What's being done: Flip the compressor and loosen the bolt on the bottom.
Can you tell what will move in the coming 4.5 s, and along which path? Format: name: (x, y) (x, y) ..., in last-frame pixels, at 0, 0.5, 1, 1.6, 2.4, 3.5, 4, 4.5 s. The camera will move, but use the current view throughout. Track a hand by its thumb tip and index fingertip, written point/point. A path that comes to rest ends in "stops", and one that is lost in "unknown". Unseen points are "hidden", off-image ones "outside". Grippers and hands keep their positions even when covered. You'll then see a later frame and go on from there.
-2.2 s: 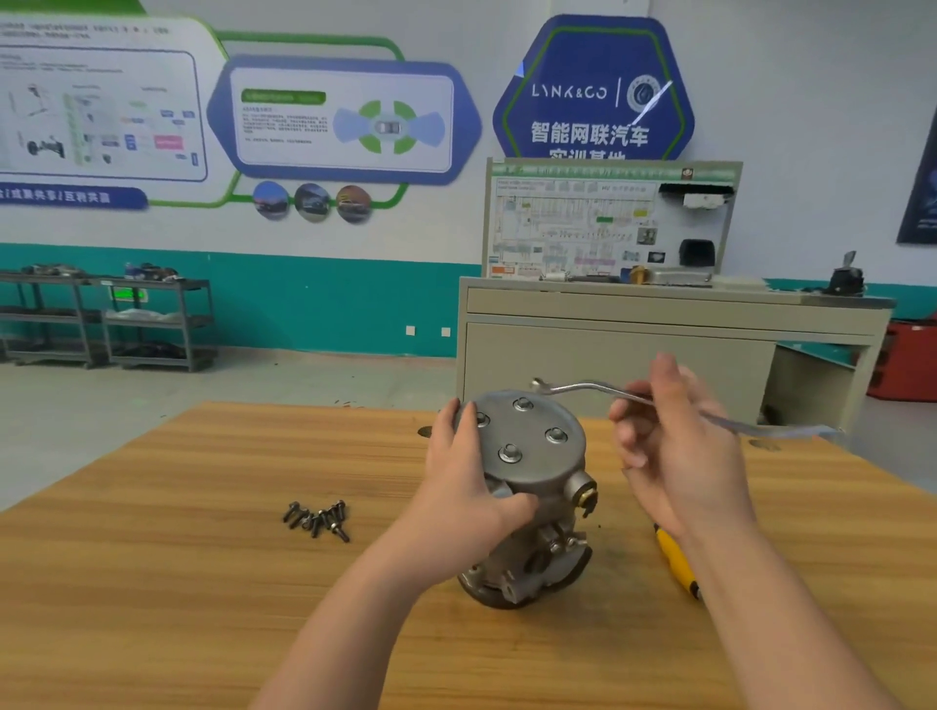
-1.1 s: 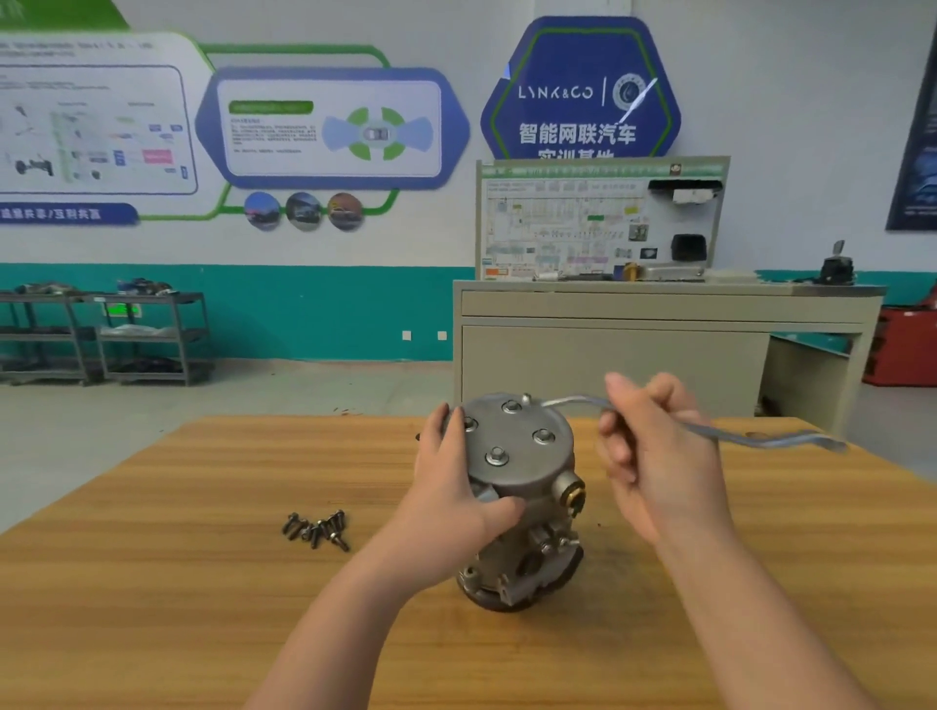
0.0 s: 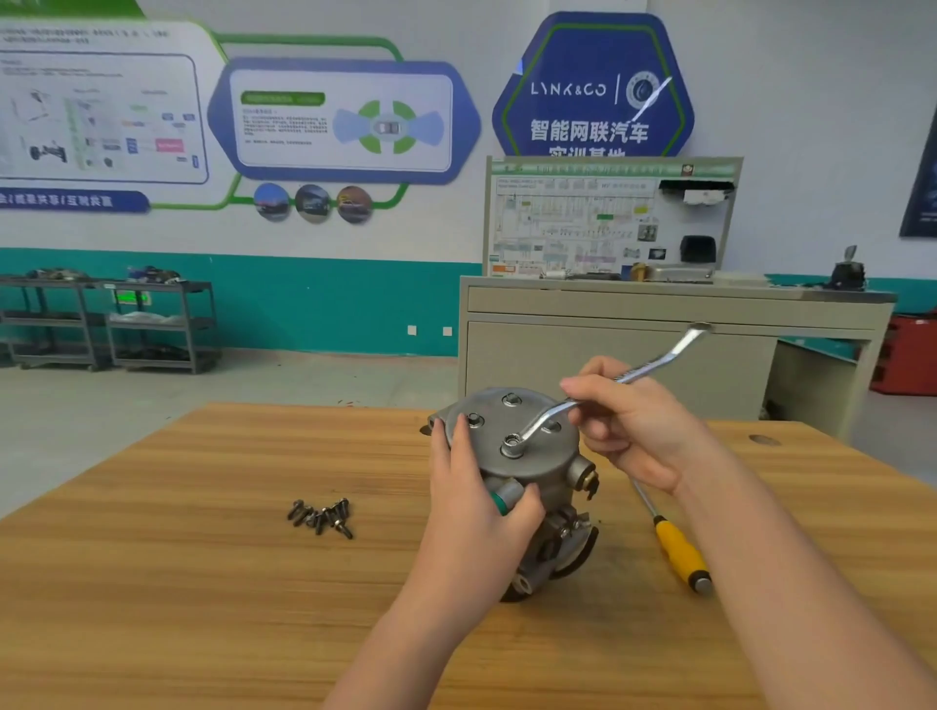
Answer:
grey metal compressor: (515, 495) (515, 494) (523, 497) (516, 492) (514, 481) (512, 423) (503, 424) (501, 423)
silver offset ring wrench: (612, 385) (633, 415) (659, 450) (670, 425) (672, 461) (608, 365) (591, 406) (598, 433)
short steel flange bolt: (512, 447) (516, 448) (519, 449) (513, 449) (526, 439) (505, 391) (505, 391) (515, 394)
left hand: (534, 481)/(475, 398) (572, 461)/(472, 401) (543, 482)/(478, 399) (537, 484)/(473, 401) (554, 462)/(474, 404) (516, 420)/(473, 373) (537, 438)/(486, 376) (543, 448)/(503, 396)

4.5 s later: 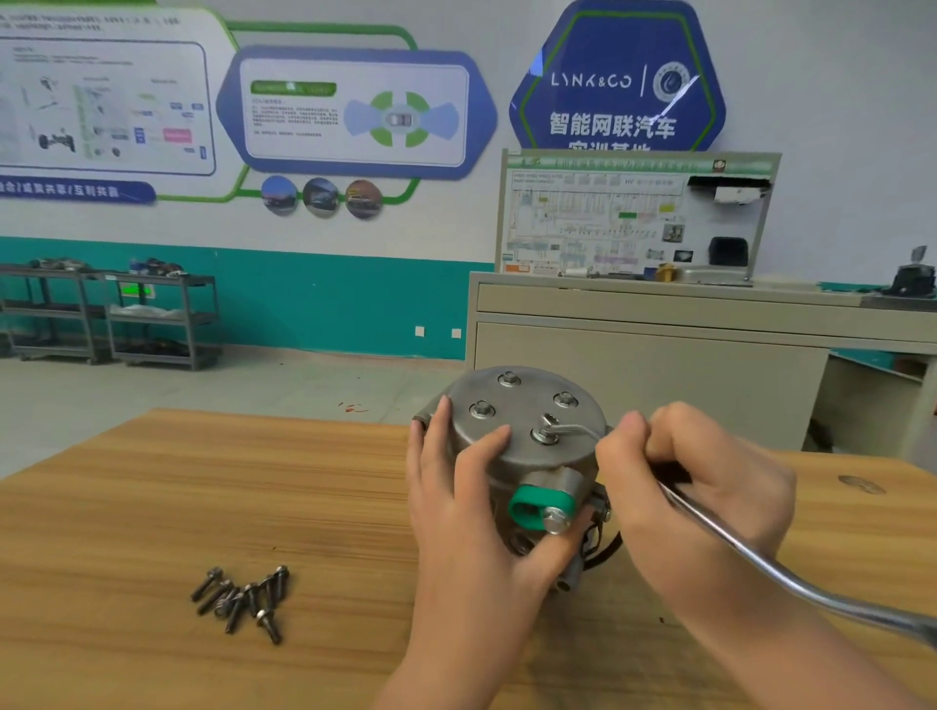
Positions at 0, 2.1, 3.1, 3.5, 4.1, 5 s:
silver offset ring wrench: (710, 524) (696, 556) (747, 445) (711, 512) (672, 398) (714, 505)
short steel flange bolt: (545, 433) (535, 431) (530, 432) (530, 432) (511, 431) (536, 432)
left hand: (596, 537)/(524, 438) (586, 525)/(513, 437) (557, 497)/(497, 423) (583, 522)/(512, 440) (516, 489)/(495, 417) (576, 523)/(512, 438)
right hand: (635, 404)/(662, 490) (590, 421)/(618, 488) (618, 369)/(646, 437) (607, 396)/(632, 473) (611, 363)/(605, 402) (607, 396)/(638, 469)

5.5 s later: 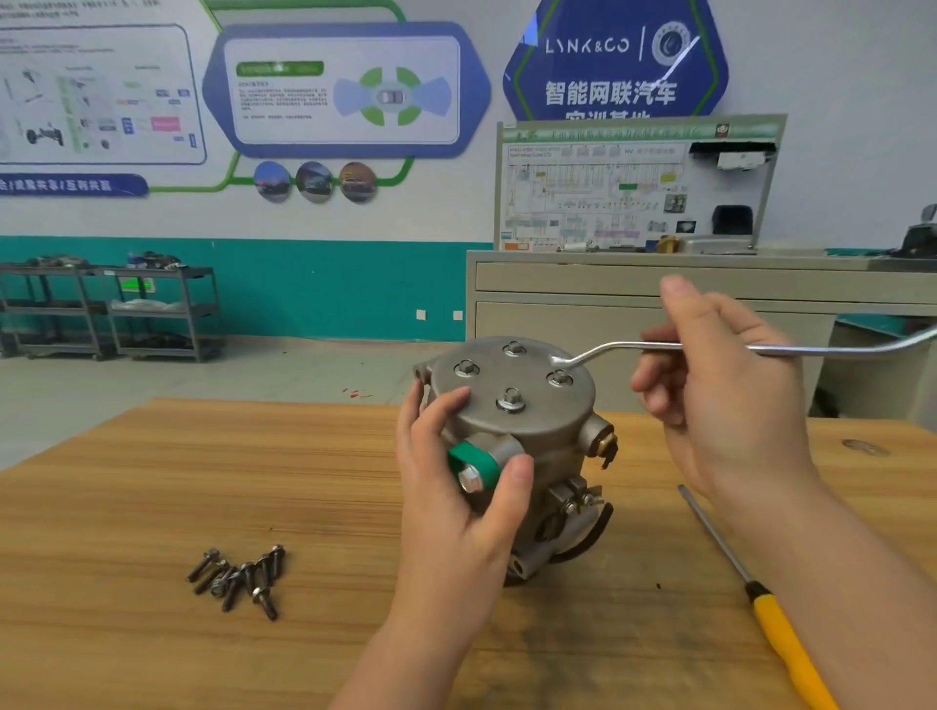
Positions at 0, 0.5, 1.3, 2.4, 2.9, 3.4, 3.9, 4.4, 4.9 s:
grey metal compressor: (517, 461) (480, 462) (512, 461) (497, 461) (516, 464) (510, 462) (517, 463) stops
silver offset ring wrench: (747, 350) (681, 476) (708, 464) (676, 493) (665, 355) (751, 378) (593, 428) (621, 429) (771, 331)
short steel flange bolt: (509, 400) (509, 400) (521, 399) (508, 402) (529, 401) (527, 400) (538, 403) (533, 411) (554, 403)
left hand: (536, 468)/(491, 391) (553, 480)/(434, 397) (561, 524)/(459, 388) (569, 525)/(433, 386) (566, 522)/(454, 385) (573, 522)/(446, 386) (603, 544)/(451, 393) (590, 527)/(453, 390) (620, 536)/(438, 403)
right hand: (674, 273)/(654, 336) (542, 359)/(560, 433) (641, 357)/(601, 427) (569, 367)/(586, 459) (633, 309)/(622, 349) (657, 284)/(632, 299) (531, 414)/(584, 409) (524, 398)/(597, 392) (692, 263)/(645, 335)

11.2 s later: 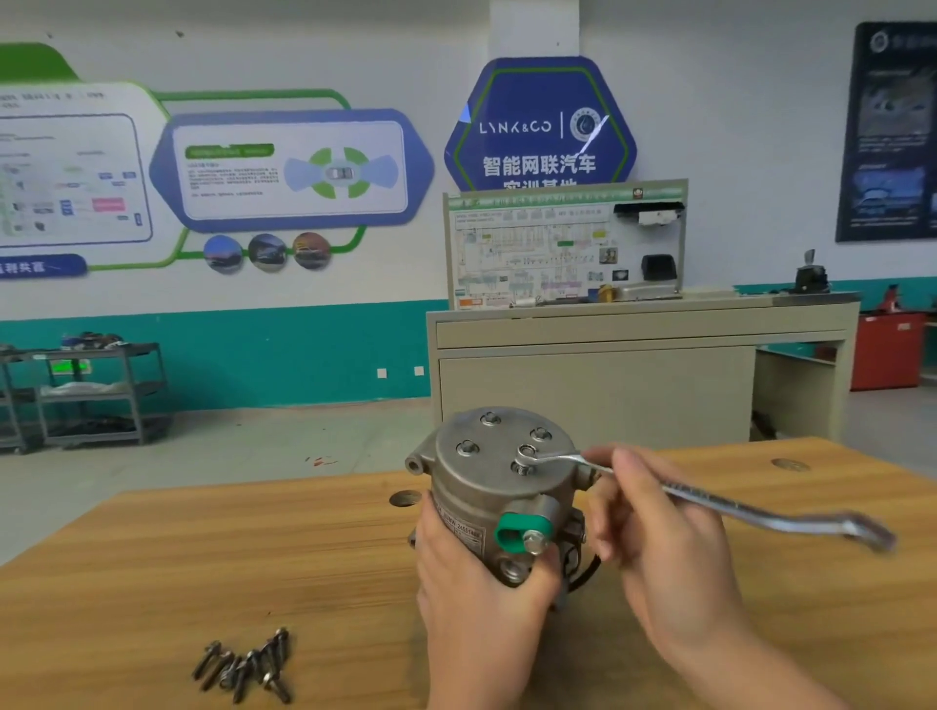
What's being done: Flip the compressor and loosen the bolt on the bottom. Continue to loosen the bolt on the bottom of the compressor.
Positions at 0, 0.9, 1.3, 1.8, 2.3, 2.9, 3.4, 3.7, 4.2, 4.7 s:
grey metal compressor: (504, 520) (498, 520) (511, 529) (508, 525) (508, 525) (523, 520) (493, 524) (496, 522) (479, 523) (483, 523)
silver offset ring wrench: (697, 498) (393, 406) (409, 363) (574, 358) (571, 360) (621, 357) (654, 382) (672, 391) (651, 432) (647, 445)
short steel flange bolt: (523, 466) (505, 468) (438, 448) (362, 425) (315, 527) (275, 612) stops
steel hex-head bolt: (467, 448) (467, 448) (467, 448) (467, 448) (467, 448) (467, 448) (467, 448) (467, 448) (467, 448) (511, 432)
left hand: (551, 565)/(429, 471) (552, 547)/(411, 455) (533, 455)/(535, 454) (366, 420)/(368, 418) (268, 593)/(252, 600) (484, 402)/(511, 442) (505, 457)/(495, 423) (529, 486)/(501, 438) (573, 528)/(482, 444) (577, 528)/(491, 447)
right hand: (608, 451)/(574, 462) (418, 426)/(431, 439) (425, 380)/(433, 407) (545, 360)/(548, 383) (538, 365)/(539, 396) (567, 357)/(580, 378) (580, 355)/(623, 400) (592, 355)/(626, 408) (546, 387)/(593, 438) (559, 386)/(598, 443)

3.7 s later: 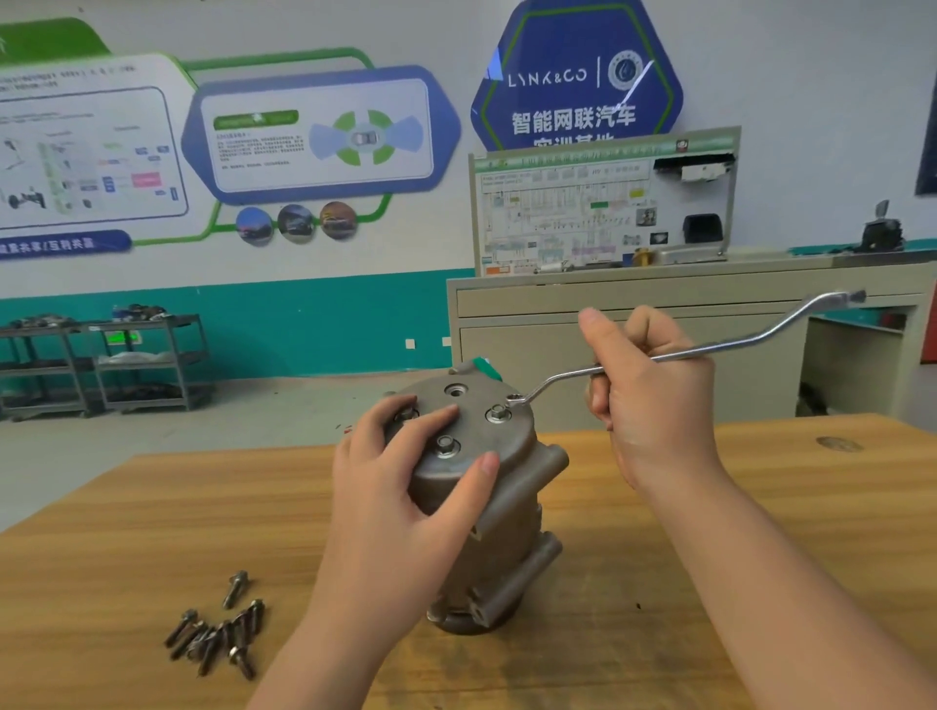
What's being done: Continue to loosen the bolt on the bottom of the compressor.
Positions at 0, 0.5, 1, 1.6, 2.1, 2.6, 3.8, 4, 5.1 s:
grey metal compressor: (471, 504) (451, 504) (461, 503) (461, 503) (476, 502) (438, 507) (425, 508) (426, 510) (449, 510)
silver offset ring wrench: (682, 354) (648, 404) (641, 421) (524, 453) (515, 471) (584, 358) (615, 430) (598, 432) (602, 376)
steel hex-head bolt: (498, 414) (498, 414) (486, 402) hidden hidden (462, 415) (432, 401) (432, 401) (477, 439)
left hand: (494, 467)/(473, 409) (545, 518)/(448, 415) (555, 517)/(464, 419) (509, 475)/(490, 403) (556, 530)/(503, 441) (462, 532)/(421, 431) (506, 497)/(420, 435) (512, 504)/(426, 439) (459, 524)/(409, 425)
right hand: (587, 311)/(622, 374) (517, 347)/(579, 411) (535, 347)/(581, 417) (483, 382)/(509, 435) (462, 380)/(518, 437) (516, 331)/(515, 363) (499, 363)/(538, 419) (482, 369)/(521, 422) (540, 336)/(573, 382)

